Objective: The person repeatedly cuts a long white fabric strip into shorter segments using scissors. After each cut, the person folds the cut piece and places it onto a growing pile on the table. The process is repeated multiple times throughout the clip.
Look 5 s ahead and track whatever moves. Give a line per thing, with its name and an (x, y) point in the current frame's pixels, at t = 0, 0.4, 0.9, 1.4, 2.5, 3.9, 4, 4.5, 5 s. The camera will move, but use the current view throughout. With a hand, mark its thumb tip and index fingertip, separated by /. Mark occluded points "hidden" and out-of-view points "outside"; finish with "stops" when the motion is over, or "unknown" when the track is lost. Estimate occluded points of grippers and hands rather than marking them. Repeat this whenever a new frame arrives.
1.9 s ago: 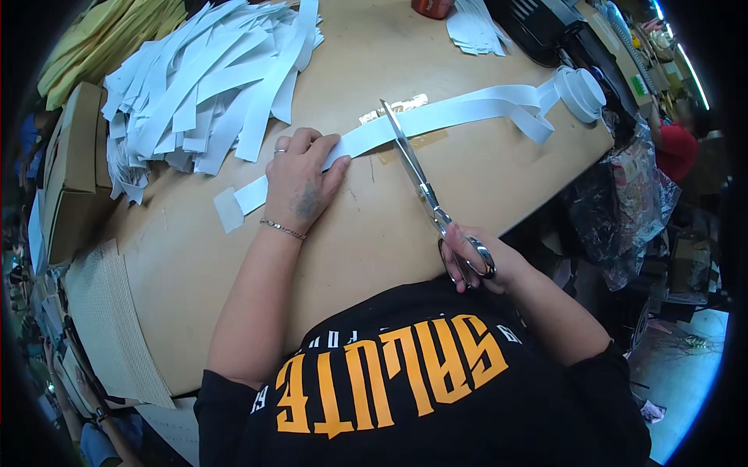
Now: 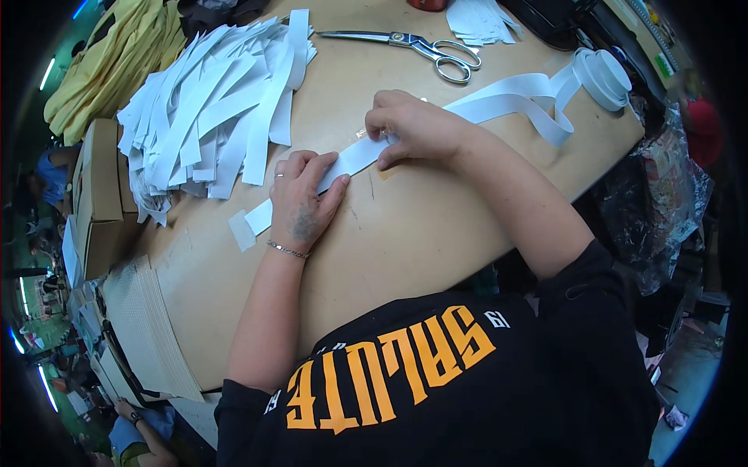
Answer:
long white fabric strip with roll: (479, 106) (486, 100) (481, 102) (443, 129) (501, 105) (405, 140) (403, 141) (401, 158) (392, 159)
short white fabric piece: (339, 167) (330, 173) (316, 184) (327, 174) hidden hidden hidden hidden hidden
left hand: (341, 179)/(331, 159) (344, 180)/(334, 160) (347, 176)/(337, 158) (364, 166)/(348, 151) (402, 155)/(380, 121) (208, 297)/(213, 299) (208, 299)/(213, 301) (240, 282)/(241, 284) (246, 275)/(245, 273)
right hand: (384, 166)/(378, 139) (388, 159)/(384, 135) (385, 153)/(376, 130) (397, 147)/(393, 126) (423, 151)/(420, 130) (549, 79)/(522, 50) (554, 73)/(531, 50) (570, 78)/(557, 52) (467, 126)/(455, 94)

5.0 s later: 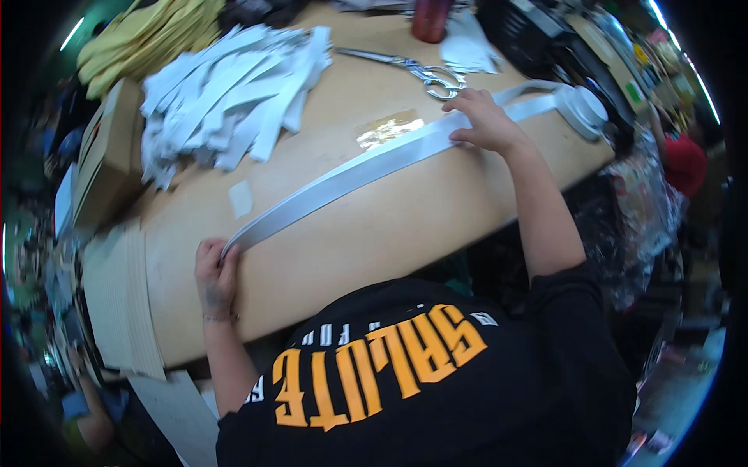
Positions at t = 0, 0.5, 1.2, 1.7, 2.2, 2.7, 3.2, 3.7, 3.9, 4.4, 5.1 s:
long white fabric strip with roll: (380, 161) (347, 177) (361, 169) (402, 149) (380, 138) (362, 141) (358, 142) (354, 140) (356, 139) (347, 142) (369, 130)
left hand: (233, 248)/(232, 247) (242, 235)/(242, 233) (241, 199)/(252, 201) (203, 212)/(212, 213) (268, 184)/(274, 186) (275, 190)/(283, 191) (275, 190)/(285, 189) (271, 190)/(280, 188) (262, 192)/(272, 192) (263, 207)/(257, 204) (259, 208)/(259, 200)
right hand: (447, 140)/(439, 112) (265, 228)/(257, 210) (268, 200)/(265, 187) (317, 204)/(298, 172) (485, 107)/(475, 84) (293, 203)/(277, 179) (295, 200)/(276, 176) (288, 198)/(271, 181) (280, 197)/(270, 185) (283, 194)/(273, 186) (322, 184)/(309, 167)

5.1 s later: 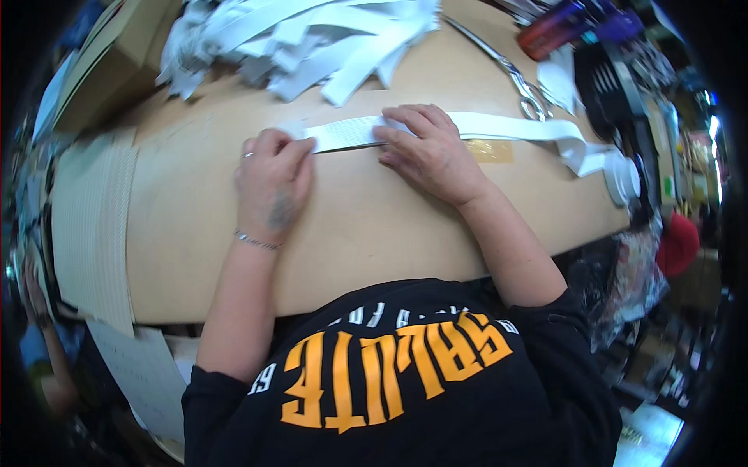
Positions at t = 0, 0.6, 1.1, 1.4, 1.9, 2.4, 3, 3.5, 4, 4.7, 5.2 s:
silver metal scissors: (506, 65) (506, 65) (506, 65) (506, 65) (511, 69) (529, 246) (499, 50) (501, 57) stops
long white fabric strip with roll: (473, 125) (445, 125) (457, 126) (467, 126) (465, 124) (453, 127) (458, 123) (467, 126) (503, 135) (479, 128) (474, 129)
left hand: (309, 155)/(312, 146) (297, 152)/(302, 139) (295, 151)/(299, 138) (295, 151)/(300, 139) (299, 152)/(303, 140) (303, 155)/(305, 143) (305, 146)/(307, 137) (296, 149)/(302, 136) stops
right hand: (392, 155)/(387, 131) (475, 145)/(466, 117) (491, 134)/(483, 105) (534, 109)/(536, 98) (530, 96)/(532, 94) (532, 283)/(516, 294) (507, 84)/(518, 88) (320, 189)/(352, 119) (420, 143)/(440, 103) (414, 162)/(420, 152) (415, 170)/(429, 144)

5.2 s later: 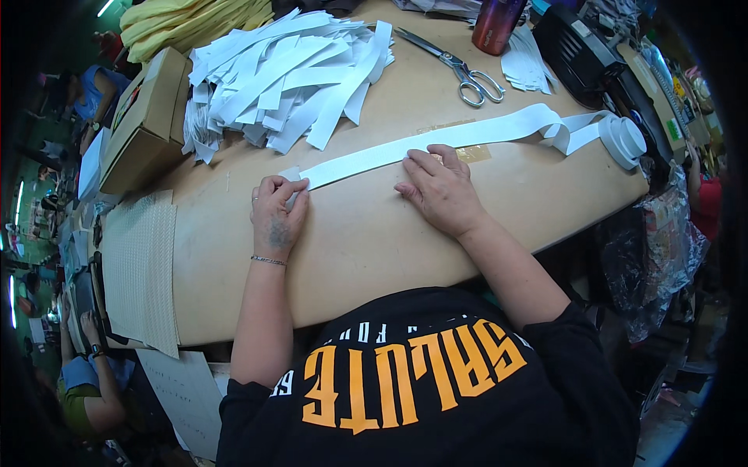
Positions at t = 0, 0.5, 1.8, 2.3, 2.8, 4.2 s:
silver metal scissors: (453, 64) (453, 64) (453, 64) (453, 64) (449, 63) (467, 213)
long white fabric strip with roll: (444, 138) (439, 138) (457, 133) (459, 139) (465, 134) (462, 133)
left hand: (302, 193)/(303, 183) (304, 193)/(304, 184) (385, 159)/(392, 147) (395, 164)/(394, 146) stops
right hand: (400, 189)/(409, 163) (400, 191)/(409, 160) (390, 193)/(401, 161) (463, 101)/(470, 92) (465, 87)/(469, 85) (486, 222)/(478, 265)

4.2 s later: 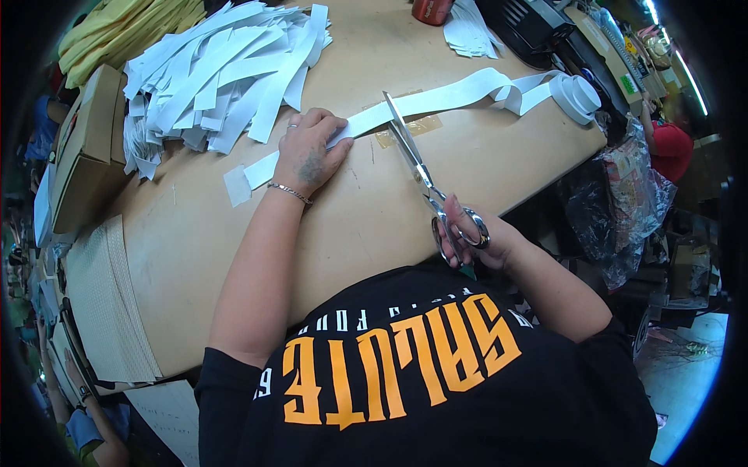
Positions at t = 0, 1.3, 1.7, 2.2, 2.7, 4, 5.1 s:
silver metal scissors: (425, 184) (425, 183) (428, 180) (428, 180) (428, 176) (419, 46) (401, 35)
long white fabric strip with roll: (409, 105) (410, 117) (411, 117) (411, 117) (411, 114) (434, 104) (448, 96)
right hand: (448, 192)/(445, 236) (435, 220)/(445, 247) (448, 218)/(456, 246) (433, 224)/(448, 248) (443, 209)/(457, 245) (427, 77)/(449, 75) (397, 142)/(386, 129)

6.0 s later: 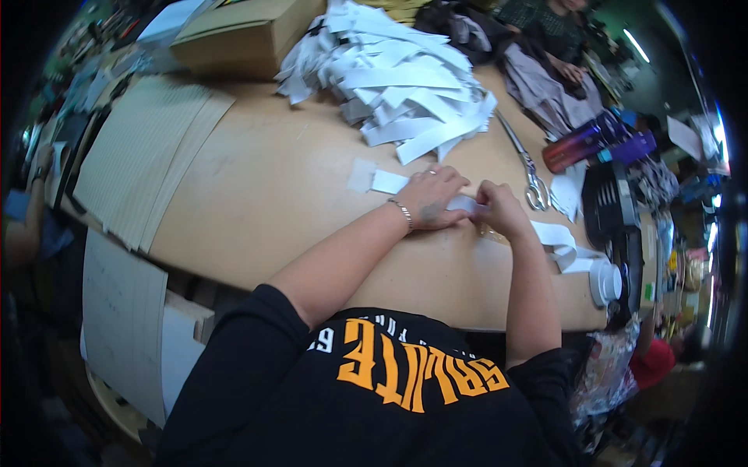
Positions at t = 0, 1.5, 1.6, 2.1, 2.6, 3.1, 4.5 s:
long white fabric strip with roll: (549, 233) (497, 262) (504, 260) (474, 215) (488, 229) (517, 246) (469, 227)
left hand: (458, 208)/(454, 194) (358, 233)/(360, 234) (320, 206)/(321, 208) (234, 156)/(234, 166) (304, 175)/(304, 182) (341, 205)/(340, 200) (447, 229)/(443, 236)
right hand: (468, 217)/(478, 201) (422, 269)/(429, 258) (448, 271)/(454, 258) (564, 259)/(566, 249) (580, 274)/(585, 268) (448, 254)/(462, 208) (468, 221)/(477, 217)

